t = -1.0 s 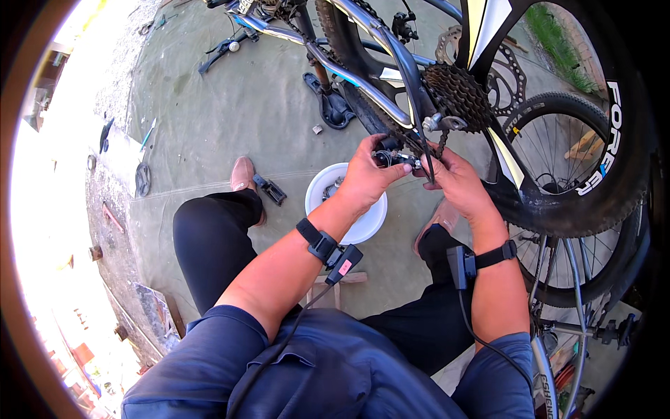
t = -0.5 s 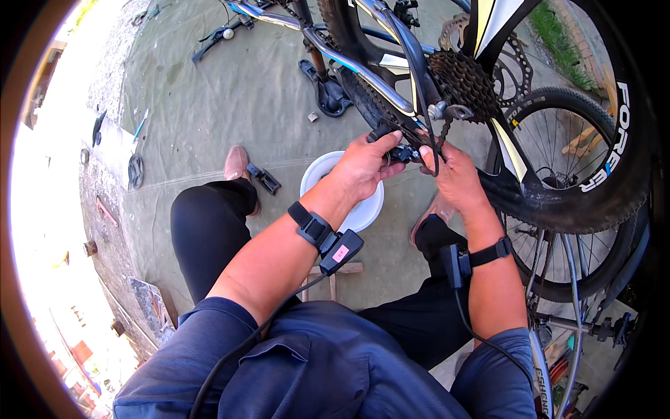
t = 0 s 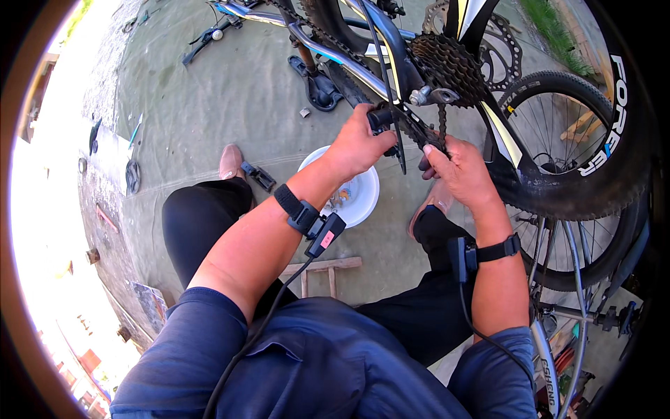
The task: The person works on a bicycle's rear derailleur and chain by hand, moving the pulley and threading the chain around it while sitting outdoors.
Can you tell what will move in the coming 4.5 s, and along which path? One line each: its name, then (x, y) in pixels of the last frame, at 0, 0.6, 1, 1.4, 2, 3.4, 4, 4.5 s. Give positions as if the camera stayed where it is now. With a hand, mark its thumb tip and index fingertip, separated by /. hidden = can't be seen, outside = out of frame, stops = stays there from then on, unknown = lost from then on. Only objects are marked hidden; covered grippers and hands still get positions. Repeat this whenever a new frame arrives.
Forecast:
black rear derailleur: (396, 124) (402, 121) (403, 124) (405, 123) (403, 123) (409, 140) (418, 172) (438, 168)
dark metal bicycle chain: (442, 120) (448, 125) (444, 124) (446, 123) (443, 124) (447, 121) (429, 115) (430, 110)
left hand: (396, 133)/(381, 113) (383, 137)/(382, 107) (396, 142)/(384, 108) (390, 137)/(390, 102) (387, 137)/(389, 102) (398, 167)/(395, 133) (422, 182)/(422, 176) (444, 167)/(452, 176)
right hand: (426, 149)/(424, 152) (433, 150)/(437, 162) (436, 152)/(436, 161) (438, 149)/(442, 160) (435, 153)/(432, 154) (438, 166)/(442, 131) (422, 125)/(420, 131) (427, 123)/(416, 118)

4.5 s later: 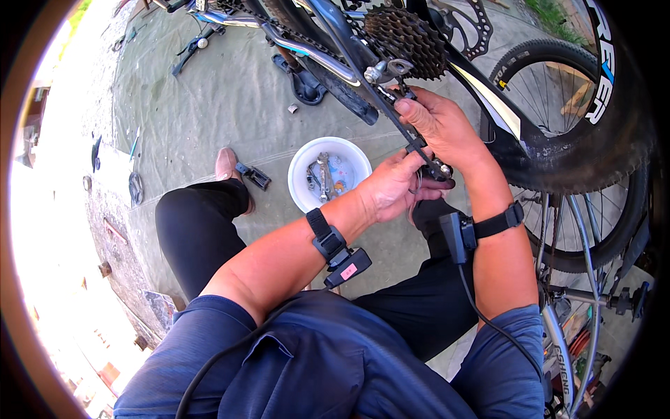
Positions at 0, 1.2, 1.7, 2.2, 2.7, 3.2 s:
black rear derailleur: (421, 149) (408, 132) (398, 118) (392, 113) (398, 112) (414, 117)
dark metal bicycle chain: (403, 89) (408, 88) (404, 90) (407, 91) (417, 94) (427, 94)
left hand: (429, 148)/(440, 157) (411, 131)/(419, 131) (398, 114)/(404, 108) (389, 104)/(393, 99) (397, 104)/(398, 101) (402, 105)/(413, 108)
right hand: (398, 102)/(393, 100) (413, 108)/(391, 105) (390, 104)/(383, 97) (380, 90)/(379, 93) (389, 90)/(383, 97) (409, 96)/(389, 91)

